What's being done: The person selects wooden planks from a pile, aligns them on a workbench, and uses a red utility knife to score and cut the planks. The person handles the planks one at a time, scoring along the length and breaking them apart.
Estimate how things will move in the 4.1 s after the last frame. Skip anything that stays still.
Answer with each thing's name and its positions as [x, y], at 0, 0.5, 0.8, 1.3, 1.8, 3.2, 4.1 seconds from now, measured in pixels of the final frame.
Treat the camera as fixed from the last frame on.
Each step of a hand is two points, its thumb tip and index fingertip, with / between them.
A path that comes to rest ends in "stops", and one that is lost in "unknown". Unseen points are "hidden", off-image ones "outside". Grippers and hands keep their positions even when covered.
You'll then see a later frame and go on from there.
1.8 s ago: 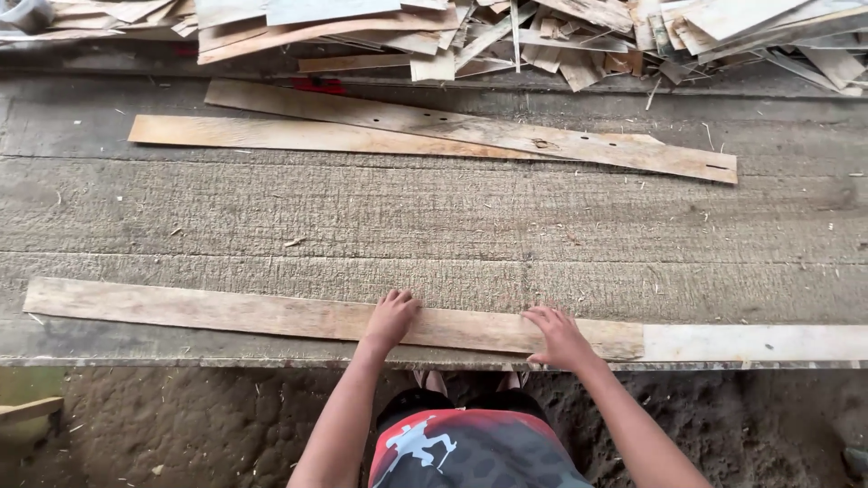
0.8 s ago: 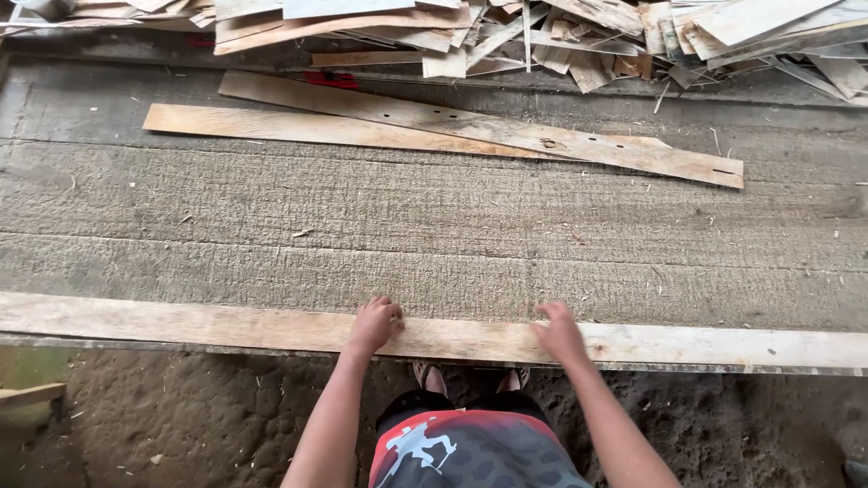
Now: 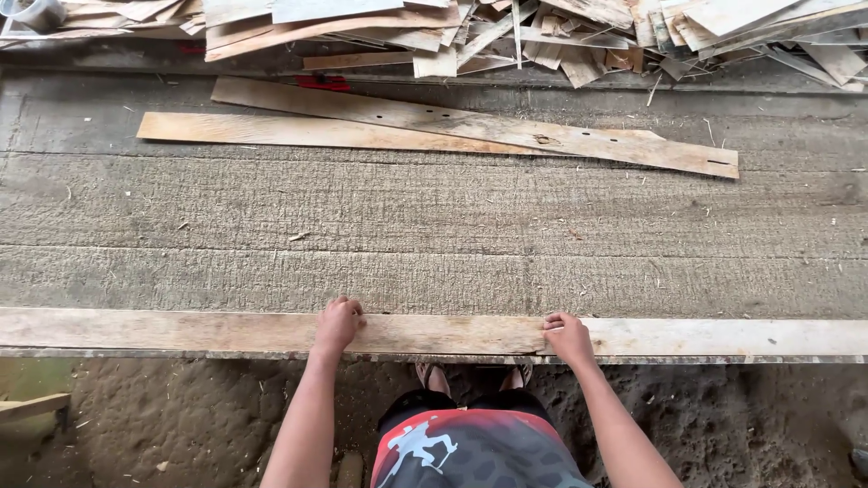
long tan wooden plank: [260, 332] [264, 329] [273, 331] [281, 333] [275, 335] [270, 332] [278, 335]
whitish wooden plank: [719, 338] [741, 334] [765, 337] [772, 329] [761, 317] [747, 334] [749, 338]
left hand: [364, 322]/[361, 317] [439, 329]/[438, 312] [441, 329]/[443, 320] [435, 329]/[441, 322] [431, 332]/[439, 325] [384, 323]/[361, 316] [417, 328]/[388, 312]
right hand: [543, 336]/[544, 324] [556, 351]/[555, 319] [560, 339]/[558, 321] [561, 314]/[557, 312] [561, 299]/[560, 298] [556, 351]/[561, 319] [544, 349]/[553, 321]

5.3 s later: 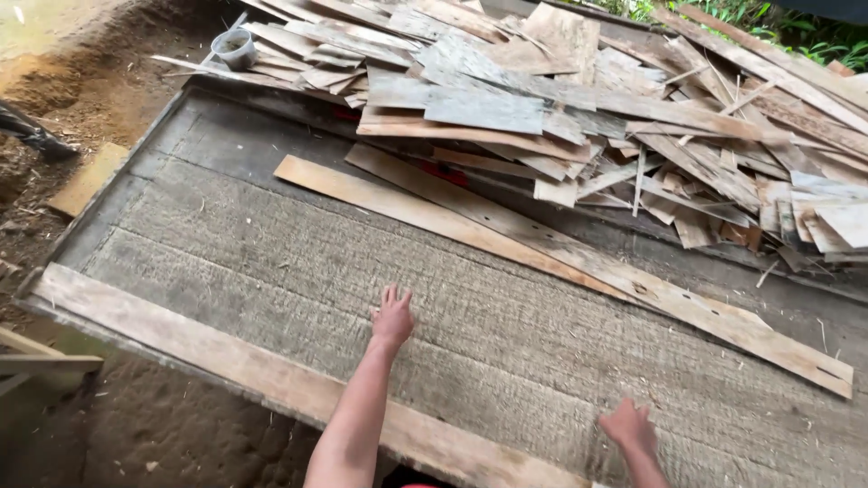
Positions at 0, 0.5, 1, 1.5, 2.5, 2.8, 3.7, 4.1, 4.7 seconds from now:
red utility knife: [445, 172] [445, 172] [445, 172] [433, 170] [524, 327] [573, 426] outside outside outside
left hand: [403, 316]/[410, 291] [422, 266]/[410, 227] [426, 254]/[410, 222] [425, 255]/[410, 222] [450, 338]/[453, 314] [489, 413]/[494, 382] outside outside/[574, 486] outside/[572, 484]
right hand: [602, 419]/[625, 393] [486, 245]/[486, 244] [449, 182]/[448, 176] [456, 182]/[450, 191] [514, 332]/[514, 332] [564, 423]/[564, 421] outside outside outside

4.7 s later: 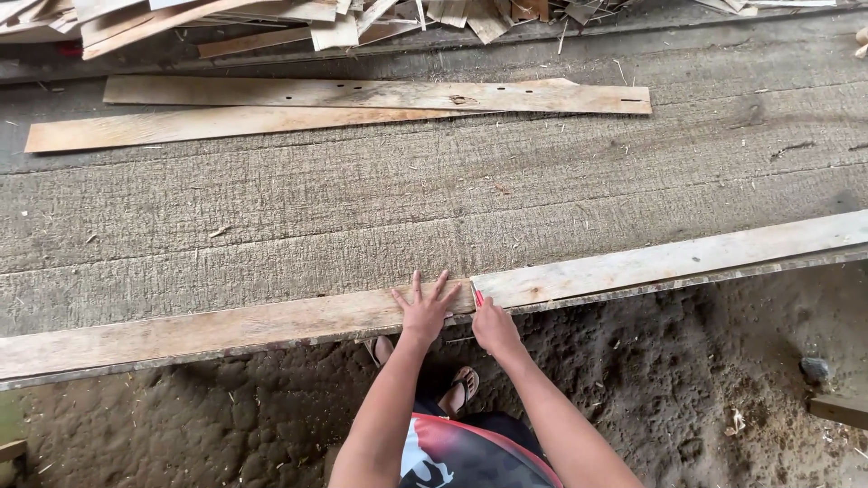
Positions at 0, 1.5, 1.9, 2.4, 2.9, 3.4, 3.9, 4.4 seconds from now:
long tan wooden plank: [220, 329] [220, 329] [220, 329] [232, 326] [233, 280] [234, 267] stops
red utility knife: [479, 298] [480, 320] [498, 315] [500, 271] [494, 238] [457, 188] [446, 179] [448, 183]
left hand: [448, 314]/[457, 288] [447, 312]/[457, 287] [440, 308]/[449, 278] [436, 275]/[440, 272] [412, 204]/[422, 198] [431, 197]/[429, 172] [431, 201]/[433, 176] [435, 210]/[435, 182]
right hand: [479, 312]/[483, 315] [484, 336]/[485, 335] [489, 327]/[495, 333] [491, 290]/[495, 270] [490, 247]/[491, 247] [460, 199]/[461, 208] [446, 191]/[453, 196] [452, 192]/[455, 197]

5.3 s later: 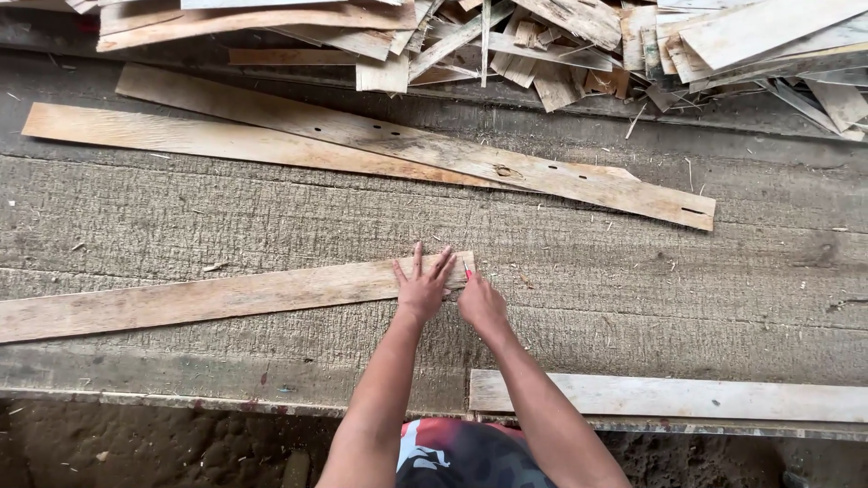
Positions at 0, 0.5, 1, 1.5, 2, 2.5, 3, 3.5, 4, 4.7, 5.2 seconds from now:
red utility knife: [468, 274] [477, 293] [471, 264] [467, 266] [470, 265] [469, 266] [468, 266] [468, 266] [469, 267] [467, 266] [469, 274]
right hand: [471, 295]/[471, 292] [480, 308]/[479, 308] [474, 278]/[476, 278] [470, 280]/[471, 281] [473, 278]/[474, 279] [472, 278]/[476, 276] [472, 283]/[472, 281] [472, 281]/[473, 280] [471, 281]/[473, 282] [473, 283]/[475, 277] [462, 298]/[473, 293]

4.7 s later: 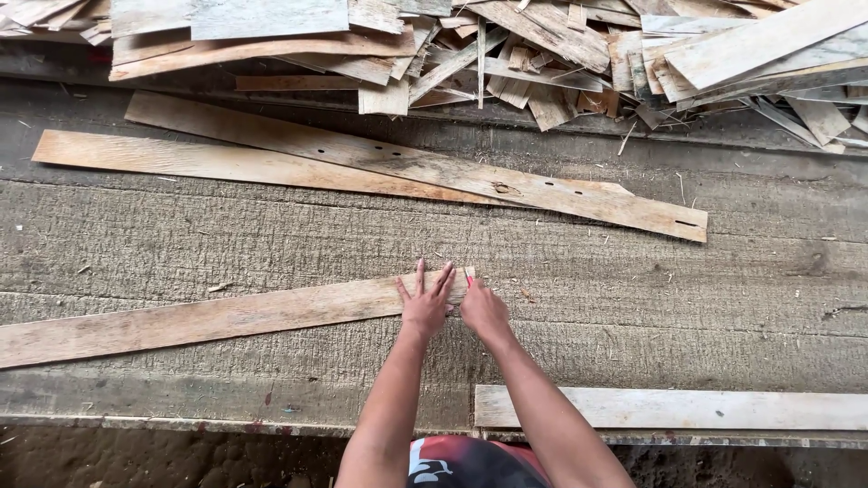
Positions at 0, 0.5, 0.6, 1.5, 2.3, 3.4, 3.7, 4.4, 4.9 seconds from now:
long tan wooden plank: [228, 317] [231, 317] [231, 317] [226, 317] [226, 317] [234, 312] [234, 315] [247, 328] [243, 337]
red utility knife: [468, 282] [470, 290] [471, 295] [472, 283] [468, 281] [474, 304] [494, 312] [513, 283] [512, 291]
left hand: [449, 308]/[454, 273] [448, 309]/[453, 273] [448, 308]/[453, 273] [446, 309]/[452, 273] [444, 308]/[453, 273] [443, 305]/[454, 272] [447, 308]/[453, 273] [471, 330]/[480, 283] [479, 299]/[481, 297]
right hand: [474, 299]/[476, 292] [464, 313]/[475, 308] [473, 316]/[474, 313] [478, 304]/[477, 297] [470, 302]/[471, 300] [474, 327]/[472, 324] [490, 319]/[491, 323] [492, 286]/[493, 291] [490, 296]/[486, 294]

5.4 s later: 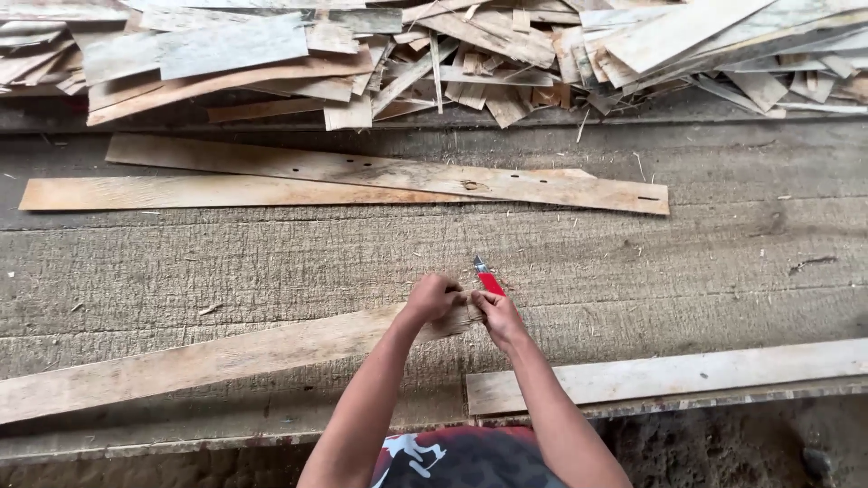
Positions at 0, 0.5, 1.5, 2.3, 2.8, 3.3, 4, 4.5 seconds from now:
long tan wooden plank: [231, 355] [234, 354] [232, 353] [231, 349] [236, 346] [237, 351] [238, 345] [237, 338]
left hand: [463, 297]/[466, 296] [465, 293]/[469, 292] [474, 293]/[476, 289] [470, 289]/[470, 283] [475, 319]/[480, 276] [465, 315]/[474, 303] [463, 301]/[474, 298] [465, 299]/[472, 298]
right hand: [473, 290]/[467, 290] [478, 287]/[470, 289] [470, 286]/[474, 289] [491, 288]/[485, 300] [486, 286]/[486, 297] [477, 298]/[480, 307] [479, 290]/[475, 300] [477, 285]/[477, 301]

